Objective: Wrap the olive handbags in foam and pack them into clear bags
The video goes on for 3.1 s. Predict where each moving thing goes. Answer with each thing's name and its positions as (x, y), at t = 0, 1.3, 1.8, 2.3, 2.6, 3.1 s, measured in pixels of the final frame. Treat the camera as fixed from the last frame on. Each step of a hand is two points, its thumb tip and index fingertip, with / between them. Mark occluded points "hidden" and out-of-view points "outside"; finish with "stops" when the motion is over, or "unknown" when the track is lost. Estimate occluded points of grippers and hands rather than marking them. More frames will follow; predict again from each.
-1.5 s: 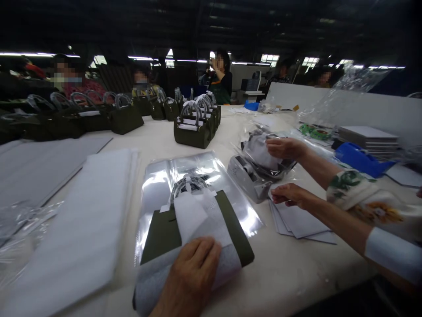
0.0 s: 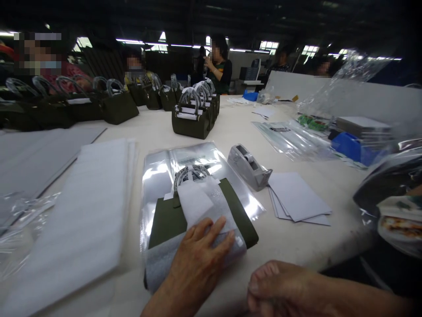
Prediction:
olive handbag: (199, 229) (208, 230) (209, 233) (217, 221) (218, 222) (218, 227)
left hand: (218, 250)/(234, 235) (173, 203)/(175, 175) (165, 206)/(168, 191) (175, 240)/(174, 237) (169, 237)/(166, 237) (158, 232)/(160, 229)
right hand: (246, 280)/(251, 306) (180, 199)/(167, 203) (187, 200)/(172, 190) (187, 223)/(162, 216) (195, 246)/(168, 241) (192, 259)/(168, 254)

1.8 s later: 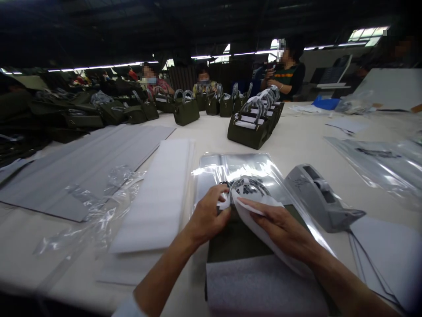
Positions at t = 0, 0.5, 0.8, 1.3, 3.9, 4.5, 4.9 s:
olive handbag: (260, 255) (271, 246) (272, 249) (271, 254) (265, 250) stops
white foam wrapping sheet: (264, 251) (266, 242) (269, 244) (268, 251) (267, 252) (263, 247) (265, 248)
piece of clear tape: hidden hidden hidden hidden (300, 247) (222, 266) (226, 267)
left hand: (227, 212)/(231, 198) (232, 249)/(232, 246) (226, 243)/(224, 242) (216, 233)/(217, 230) (214, 290)/(227, 267) (209, 288)/(228, 269) (210, 289)/(225, 266)
right hand: (254, 216)/(238, 199) (252, 241)/(229, 223) (253, 266)/(225, 247) (248, 279)/(224, 259) (303, 259)/(288, 255) (239, 258)/(225, 263) (249, 268)/(234, 275)

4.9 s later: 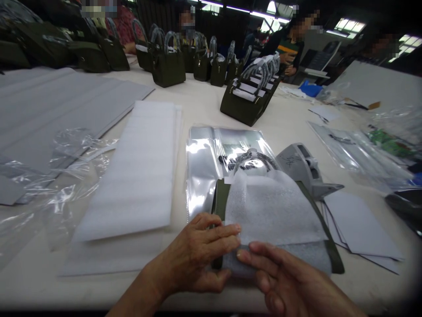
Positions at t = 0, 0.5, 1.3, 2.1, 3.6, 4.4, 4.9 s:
olive handbag: (272, 225) (272, 225) (272, 223) (266, 220) (256, 222) stops
white foam wrapping sheet: (273, 222) (268, 222) (268, 222) (271, 221) (256, 219) stops
left hand: (221, 270)/(239, 245) (220, 257)/(250, 262) (257, 264)/(262, 242) (329, 224)/(345, 214) (325, 265)/(332, 247) (317, 265)/(332, 257) (311, 258)/(330, 261)

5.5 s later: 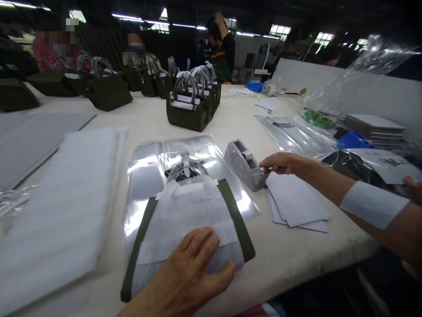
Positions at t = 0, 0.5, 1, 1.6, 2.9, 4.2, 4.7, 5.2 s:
olive handbag: (189, 236) (189, 236) (189, 236) (189, 236) (189, 236) hidden hidden (310, 197)
white foam wrapping sheet: (189, 234) (189, 234) (189, 234) (189, 234) (189, 234) hidden hidden (308, 188)
clear plastic bag with black print: (183, 180) (183, 180) (183, 180) (183, 180) (183, 180) (183, 180) (182, 197) (187, 196)
piece of clear tape: (263, 169) (265, 189) (228, 246) hidden hidden hidden hidden hidden
left hand: (216, 267)/(233, 266) (216, 266)/(231, 266) (214, 268)/(225, 263) (216, 261)/(233, 240) (214, 274)/(230, 258) unknown
right hand: (260, 165)/(264, 165) (265, 193)/(272, 196) (236, 244)/(229, 253) (228, 240)/(226, 258) (254, 252)/(242, 237) unknown

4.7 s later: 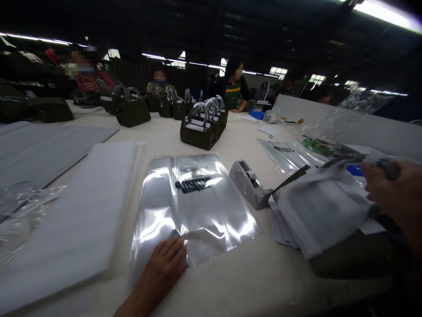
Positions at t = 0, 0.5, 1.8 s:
left hand: (185, 261)/(190, 251) (182, 259)/(189, 257) (210, 244)/(200, 250)

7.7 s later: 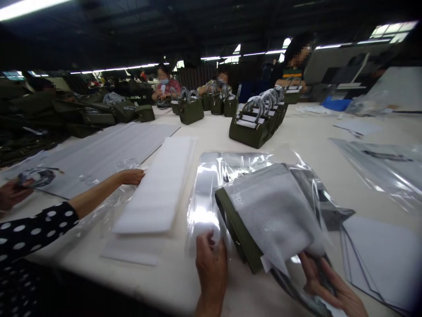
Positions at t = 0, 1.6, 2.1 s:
olive handbag: (272, 220) (240, 193) (240, 193)
white foam wrapping sheet: (278, 213) (244, 189) (244, 189)
clear plastic bag with black print: (247, 204) hidden (226, 198)
right hand: (316, 264)/(309, 251) (318, 227)/(307, 224) (357, 236)/(374, 240)

